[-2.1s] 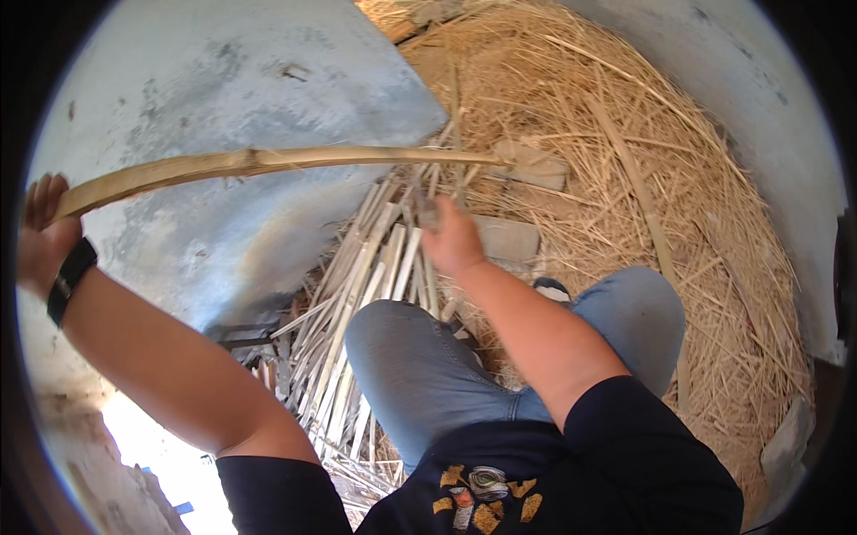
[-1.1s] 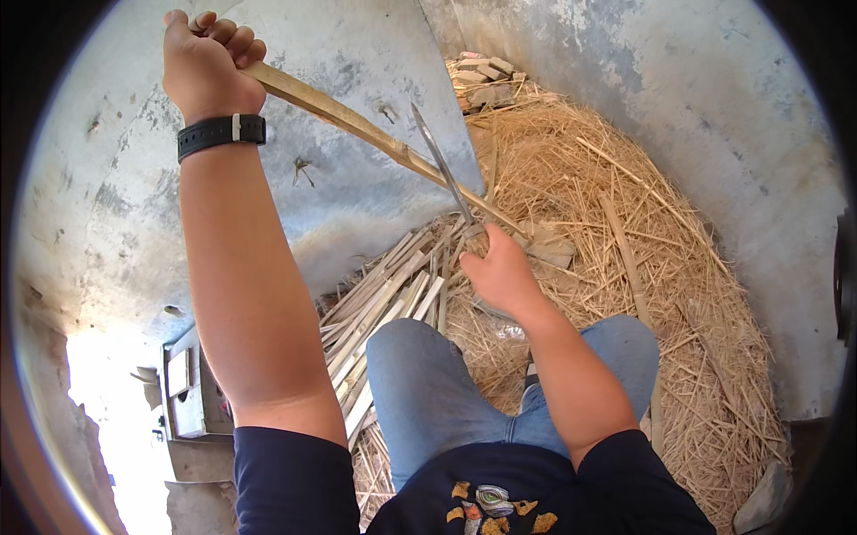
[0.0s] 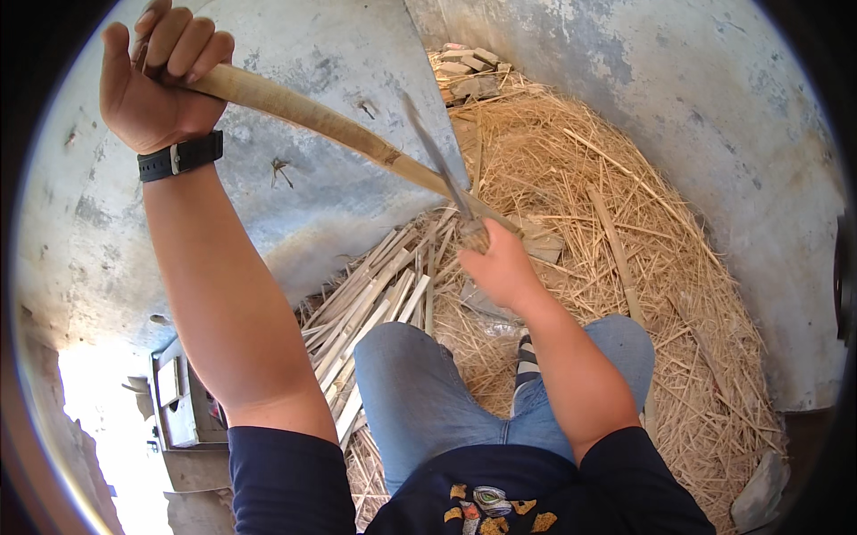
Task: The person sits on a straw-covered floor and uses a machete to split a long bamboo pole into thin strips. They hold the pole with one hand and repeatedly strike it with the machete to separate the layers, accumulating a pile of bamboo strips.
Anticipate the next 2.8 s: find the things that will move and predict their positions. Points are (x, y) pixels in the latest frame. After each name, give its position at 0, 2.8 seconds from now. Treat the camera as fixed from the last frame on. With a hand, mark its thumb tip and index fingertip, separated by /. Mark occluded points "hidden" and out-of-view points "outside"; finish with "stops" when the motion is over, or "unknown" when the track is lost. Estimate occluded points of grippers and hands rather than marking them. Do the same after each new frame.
machete with wooden handle: (449, 181) (487, 213)
right hand: (464, 252)/(468, 232) (473, 258)/(482, 251)

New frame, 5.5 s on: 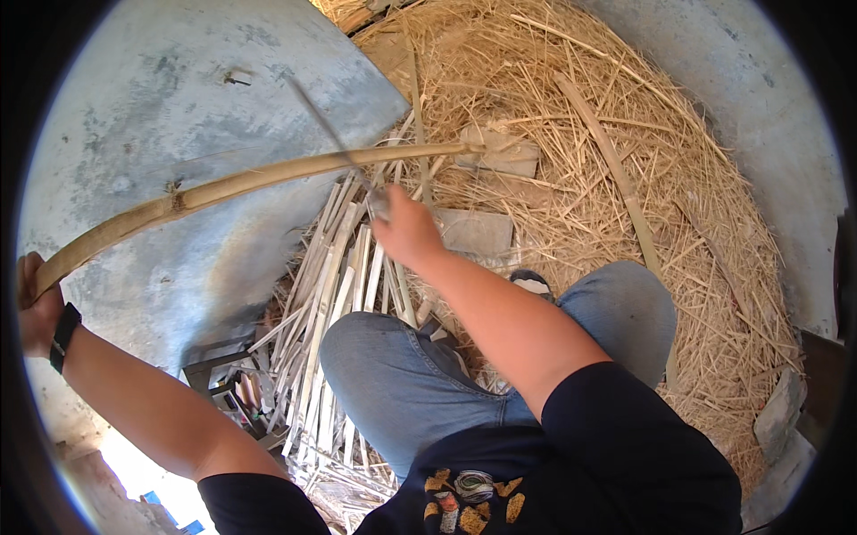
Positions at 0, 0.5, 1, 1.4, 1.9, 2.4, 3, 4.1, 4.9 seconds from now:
long bamboo strip: hidden hidden (225, 201) (223, 205) (226, 205) (226, 214) (227, 217) (184, 228) (142, 348)
machete with wooden handle: (348, 156) (411, 205) (382, 203) (375, 204) (389, 188) (423, 187) (400, 197) (268, 175) (323, 200)
right hand: (383, 222)/(391, 202) (400, 227)/(405, 210) (391, 233)/(394, 211) (376, 236)/(383, 217) (393, 227)/(398, 210) (421, 224)/(423, 209) (408, 224)/(413, 209) (321, 252)/(327, 212) (373, 293)/(373, 270)

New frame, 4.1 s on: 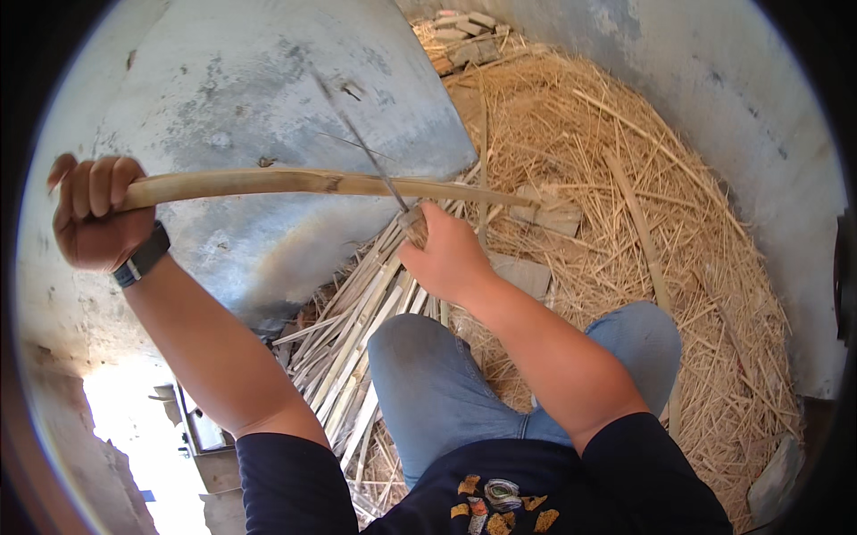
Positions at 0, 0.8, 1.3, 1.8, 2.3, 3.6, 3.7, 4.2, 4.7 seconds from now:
long bamboo strip: (321, 181) (308, 226) (314, 213) (345, 196) (342, 171) (334, 176) (331, 179) (329, 175) (303, 169)
machete with wooden handle: (382, 173) (433, 200) (413, 216) (464, 156) (449, 194) (443, 180) (435, 166) (405, 162) (370, 157)
left hand: (70, 187)/(56, 189) (58, 263)/(38, 262) unknown
right hand: (411, 244)/(420, 217) (454, 280)/(455, 265) (465, 302)/(457, 283) (481, 229)/(497, 206) (458, 257)/(469, 263) (452, 263)/(460, 245) (452, 262)/(459, 231) (452, 258)/(468, 225) (446, 254)/(463, 217)

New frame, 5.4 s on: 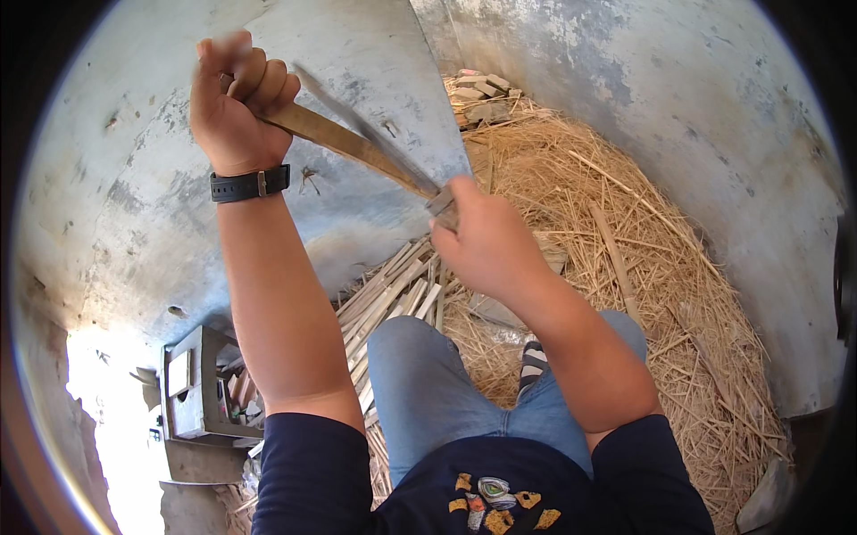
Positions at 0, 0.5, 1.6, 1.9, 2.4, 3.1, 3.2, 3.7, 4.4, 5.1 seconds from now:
long bamboo strip: (382, 160) (394, 152) (397, 182) (408, 189) (407, 189) (405, 185) (401, 185) (403, 185) (405, 181) (406, 177)
machete with wooden handle: (403, 159) (406, 144) (418, 192) (510, 233) (491, 229) (480, 231) (475, 231) (484, 219) (436, 209) (435, 206)
left hand: (204, 46)/(245, 43) (214, 23)/(263, 17) (182, 77)/(222, 69) (172, 102)/(209, 96) (165, 108)/(187, 113) (165, 106)/(192, 105) (164, 104)/(192, 102) (173, 94)/(205, 88) (191, 74)/(220, 74) (194, 65)/(231, 65)
right hand: (444, 226)/(455, 207) (452, 212)/(466, 188) (453, 249)/(465, 227) (523, 273)/(529, 259) (493, 257)/(499, 267) (481, 272)/(485, 271) (480, 275)/(482, 273) (497, 264)/(514, 247) (434, 256)/(441, 261) (425, 253)/(432, 258)

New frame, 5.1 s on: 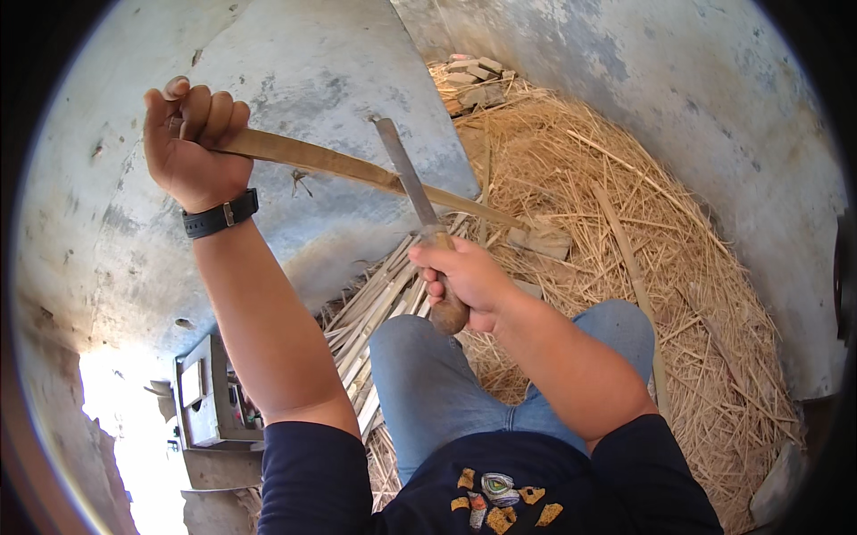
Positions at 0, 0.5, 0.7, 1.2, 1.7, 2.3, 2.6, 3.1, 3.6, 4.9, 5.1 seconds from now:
long bamboo strip: (382, 179) (389, 176) (387, 177) (384, 179) (384, 181) (379, 181) (375, 178) (378, 172) (375, 169) (373, 167) (373, 158)
machete with wooden handle: (420, 203) (442, 206) (453, 224) (443, 221) (427, 216) (421, 194) (429, 198) (423, 192) (410, 174) (436, 193) (426, 198)
left hand: (149, 98)/(185, 90) (151, 88)/(190, 80) (154, 88)/(185, 85) (155, 91)/(188, 85) (152, 88)/(193, 80) (152, 96)/(189, 88) (151, 92)/(193, 80) (161, 79)/(196, 72) (160, 78)/(195, 71) (149, 103)/(188, 82) (167, 99)/(187, 72)
right hand: (414, 254)/(422, 258) (428, 251)/(436, 254) (422, 257)/(429, 263) (418, 257)/(423, 262) (414, 267)/(420, 270) (415, 264)/(428, 251) (446, 261)/(462, 239) (441, 256)/(458, 236) (431, 237)/(446, 222) (440, 254)/(451, 245) (443, 257)/(453, 243)

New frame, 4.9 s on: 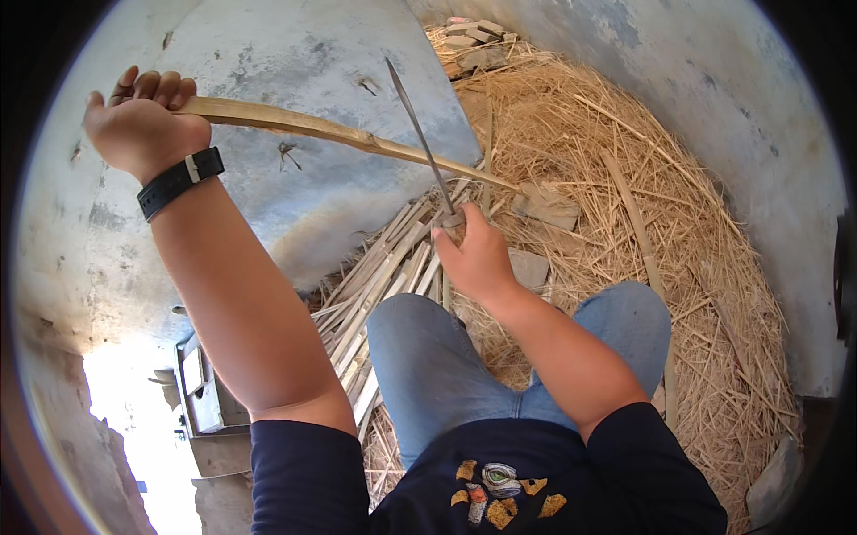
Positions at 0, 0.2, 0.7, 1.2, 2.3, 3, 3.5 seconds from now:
long bamboo strip: (358, 138) (358, 126) (396, 105) (390, 115) (395, 98) (375, 110) (377, 114)
machete with wooden handle: (433, 163) (421, 169) (448, 151) (439, 155) (495, 142) (416, 109) (448, 143)
left hand: (101, 104)/(141, 71) (122, 94)/(141, 61) (130, 34)/(159, 3) (136, 7)/(152, 28) unknown
right hand: (439, 231)/(451, 220) (442, 234)/(453, 219) (460, 224)/(471, 207) (476, 230)/(489, 211) (500, 205)/(515, 193) (427, 184)/(441, 161) (438, 194)/(455, 176)

